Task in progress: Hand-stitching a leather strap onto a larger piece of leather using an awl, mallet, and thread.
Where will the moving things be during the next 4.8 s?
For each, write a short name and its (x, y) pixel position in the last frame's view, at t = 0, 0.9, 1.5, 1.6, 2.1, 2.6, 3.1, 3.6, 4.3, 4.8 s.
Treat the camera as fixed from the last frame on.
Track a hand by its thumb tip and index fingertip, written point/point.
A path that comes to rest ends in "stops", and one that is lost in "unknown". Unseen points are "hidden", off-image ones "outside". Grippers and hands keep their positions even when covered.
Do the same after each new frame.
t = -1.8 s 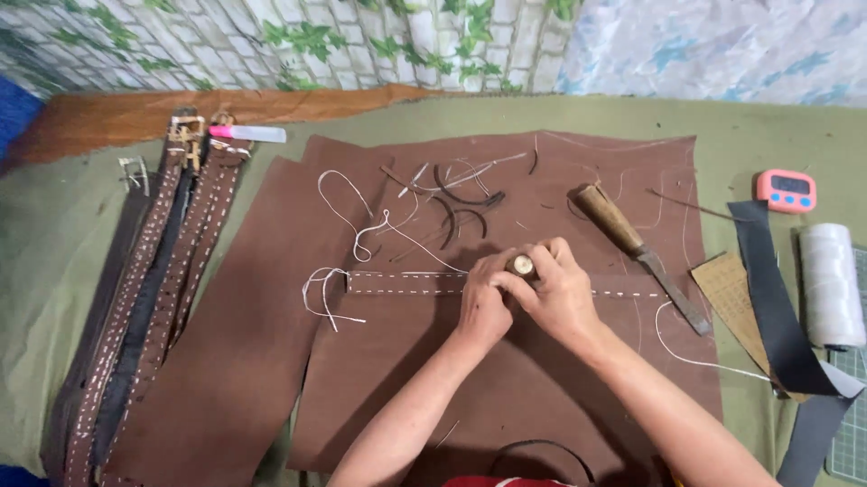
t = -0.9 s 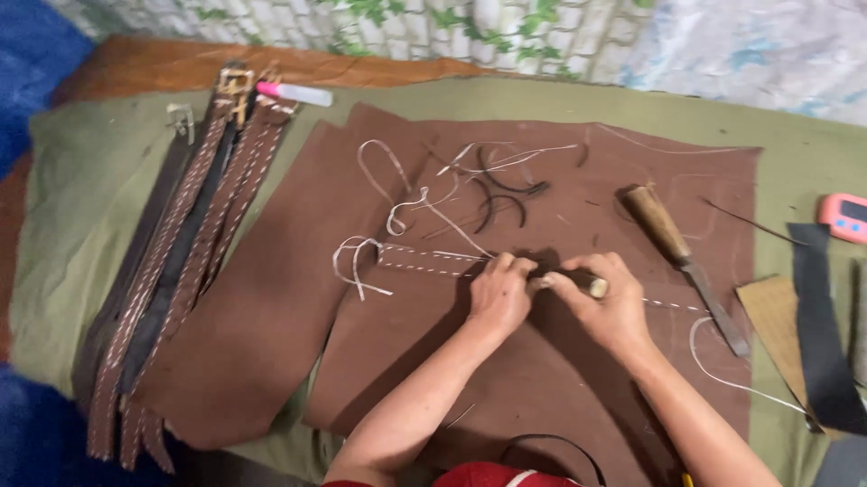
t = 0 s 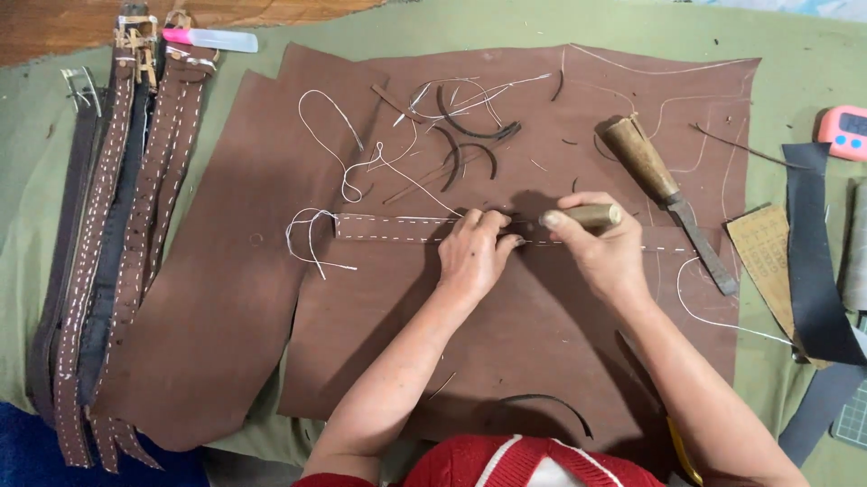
wooden-handled awl: (572, 218) (555, 252) (558, 234) (554, 238) (578, 230) (593, 219) (601, 215) (592, 214) (570, 213) (533, 211)
left hand: (514, 242)/(505, 223) (508, 245)/(506, 226) (511, 244)/(506, 224) (510, 244)/(506, 224) (510, 243)/(507, 225) (516, 243)/(497, 210) (517, 244)/(498, 218) (516, 244)/(499, 218) (512, 238)/(500, 214) (555, 221)/(549, 192)
right hand: (550, 220)/(565, 202) (525, 252)/(528, 239) (523, 234)/(532, 217) (523, 238)/(527, 222) (530, 238)/(536, 222) (557, 214)/(562, 197) (566, 206)/(569, 204) (556, 208)/(558, 205) (534, 220)/(541, 208) (542, 220)/(548, 206)

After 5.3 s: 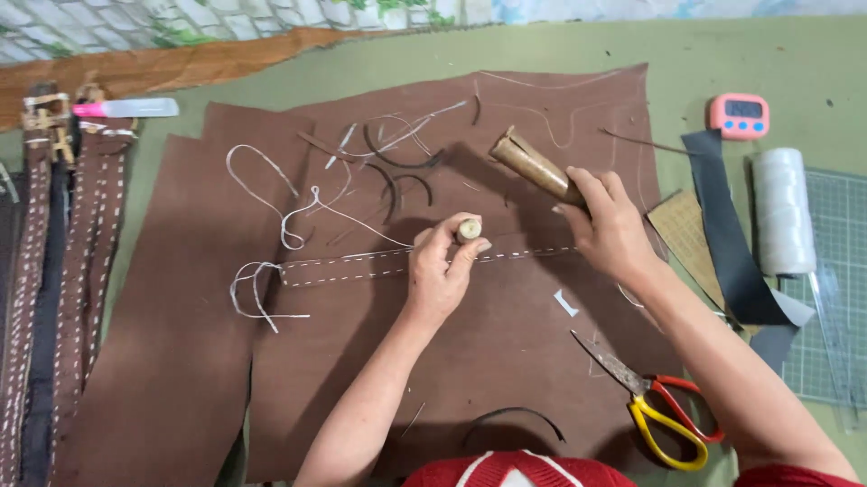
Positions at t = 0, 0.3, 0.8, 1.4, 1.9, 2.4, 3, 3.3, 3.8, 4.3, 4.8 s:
wooden-handled awl: (467, 231) (469, 227) (475, 232) (468, 227) (508, 227) (512, 239) (510, 238) (519, 238) (532, 224) stops
large wooden-handled chisel: (576, 195) (679, 145) (510, 228) (553, 181) (569, 187) stops
left hand: (487, 241)/(475, 218) (478, 236)/(474, 217) (489, 243)/(469, 239) (490, 241)/(474, 218) (475, 288)/(467, 257) stops
right hand: (561, 209)/(567, 171) (603, 213)/(607, 163) (521, 255)/(507, 204) (528, 225)/(533, 186) (492, 231)/(499, 217) (491, 250)/(495, 232) (491, 246)/(509, 226) (498, 242)/(511, 225) (521, 227)/(536, 208) stops

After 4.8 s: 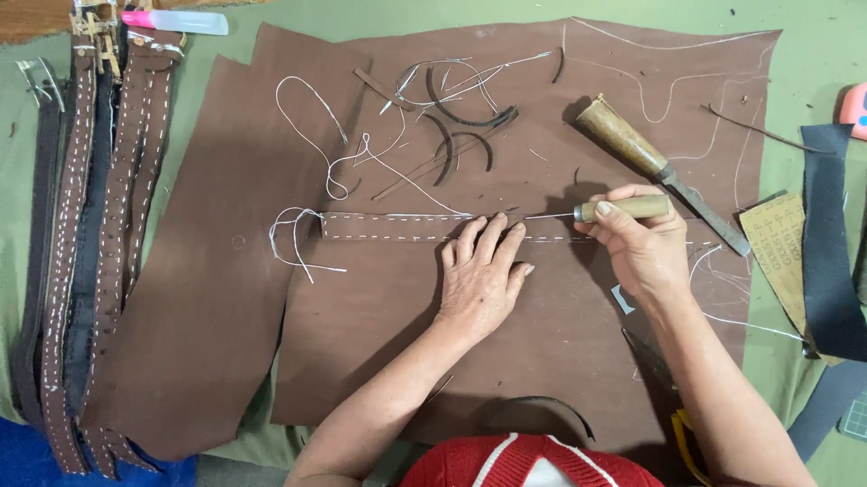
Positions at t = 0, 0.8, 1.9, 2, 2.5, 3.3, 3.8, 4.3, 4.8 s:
wooden-handled awl: (604, 210) (567, 202) (538, 207) (539, 210) (548, 215) (556, 224) (598, 230) (604, 222) (580, 262)
large wooden-handled chisel: (661, 169) (661, 169) outside (613, 190) (706, 196) (647, 156) stops
left hand: (528, 268)/(521, 228) (540, 218)/(546, 184) (539, 224)/(529, 205) (539, 228)/(532, 209) (547, 228)/(540, 205) (541, 234)/(542, 210) (518, 252)/(515, 230) stops
right hand: (598, 206)/(612, 193) (533, 215)/(548, 189) (761, 212)/(803, 143) (679, 239)/(692, 172) (679, 231)/(701, 176) (536, 248)/(556, 186) (569, 229)/(580, 212) (580, 216)/(590, 208) (542, 271)/(541, 250)

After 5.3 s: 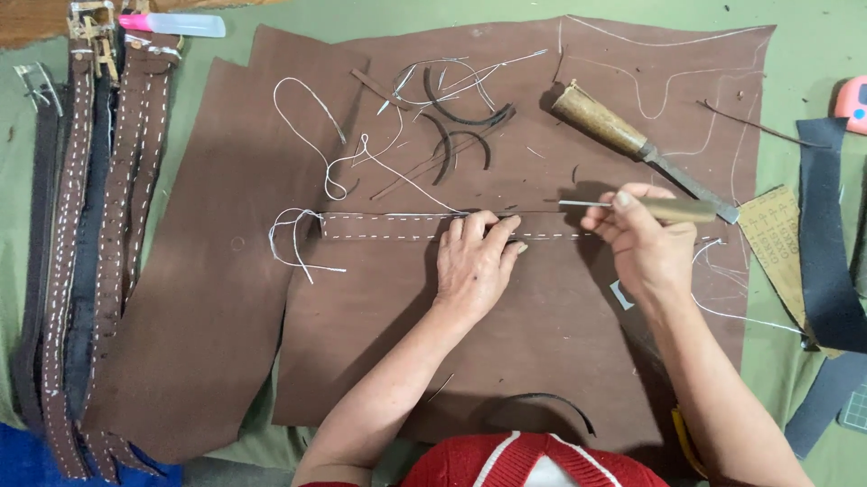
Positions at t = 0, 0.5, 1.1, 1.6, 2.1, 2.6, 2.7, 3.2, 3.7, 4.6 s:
wooden-handled awl: (645, 208) (621, 216) (617, 217) (605, 209) (561, 204) (548, 197) (553, 193) (553, 191) (531, 201) hidden
large wooden-handled chisel: (645, 150) (645, 150) (645, 150) (645, 150) (645, 150) (628, 150) (630, 142) (735, 126) (609, 201) (642, 144)
left hand: (519, 249)/(514, 223) (520, 248)/(516, 223) (519, 249)/(515, 223) (518, 249)/(514, 223) (570, 221)/(567, 178) (572, 212)/(561, 181) (573, 210)/(562, 180) (558, 208)/(548, 196) (557, 207)/(548, 189) unknown
right hand: (613, 197)/(621, 189) (589, 207)/(596, 200) (584, 209)/(592, 200) (567, 209)/(580, 197) (540, 214)/(542, 206) (627, 157)/(634, 128) (621, 159)/(629, 121) (712, 203)/(721, 169) (601, 219)/(598, 163) (548, 195)/(540, 183)

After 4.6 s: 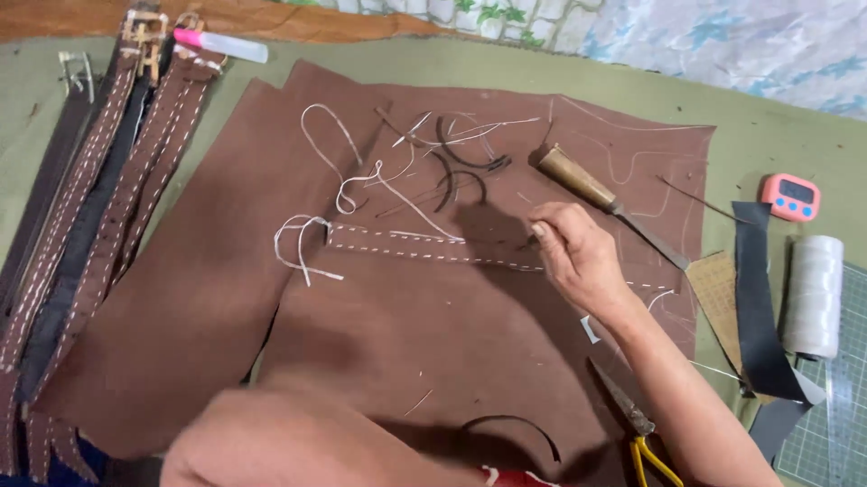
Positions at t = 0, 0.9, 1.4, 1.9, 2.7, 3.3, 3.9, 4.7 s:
wooden-handled awl: hidden hidden hidden hidden (564, 242) (585, 234) (586, 236) (574, 247)
left hand: (493, 364)/(564, 311) (585, 12)/(605, 7) unknown
right hand: (538, 225)/(532, 215) (550, 238)/(556, 232) (548, 236)/(556, 224) (556, 242)/(563, 227) (549, 238)/(565, 227) (563, 239)/(579, 224) (564, 238)/(582, 224) (540, 257)/(559, 230)

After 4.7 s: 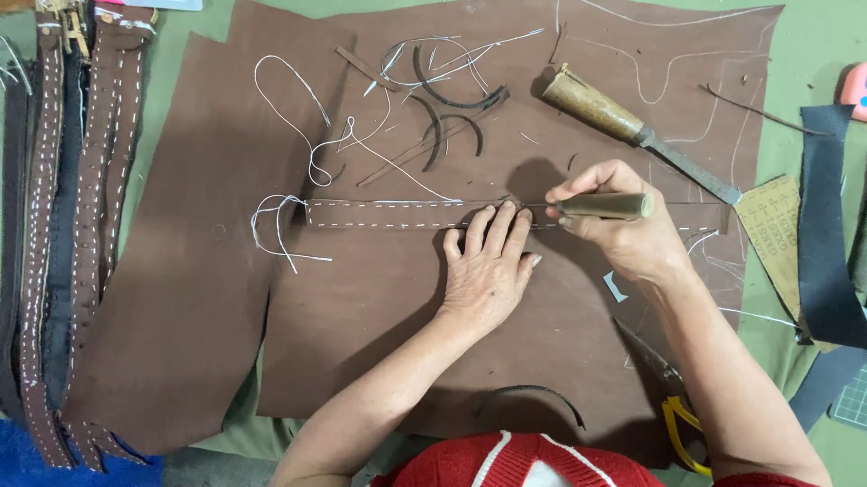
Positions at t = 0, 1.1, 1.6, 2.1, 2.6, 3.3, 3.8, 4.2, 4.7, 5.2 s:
wooden-handled awl: (591, 206) (625, 185) (623, 183) (621, 180) (578, 177) (554, 168) (551, 180) (545, 175) (541, 176) (595, 186)
large wooden-handled chisel: (641, 134) (641, 134) (641, 134) (641, 134) (637, 134) (633, 134) (658, 177) (671, 152) (671, 139) (671, 139)
left hand: (533, 260)/(524, 212) (534, 260)/(525, 213) (534, 260)/(525, 213) (534, 259)/(525, 213) (557, 222)/(535, 168) (566, 193)/(554, 160) (561, 190)/(547, 176) (558, 196)/(544, 164) (556, 195)/(543, 164) (548, 257)/(541, 221)
right hand: (550, 221)/(571, 186) (597, 174)/(600, 173) (594, 172)/(596, 172) (581, 176)/(586, 174) (537, 191)/(549, 180) (619, 152)/(632, 112) (649, 207)/(660, 123) (626, 171)/(645, 113) (582, 185)/(603, 132) (571, 191)/(595, 169)

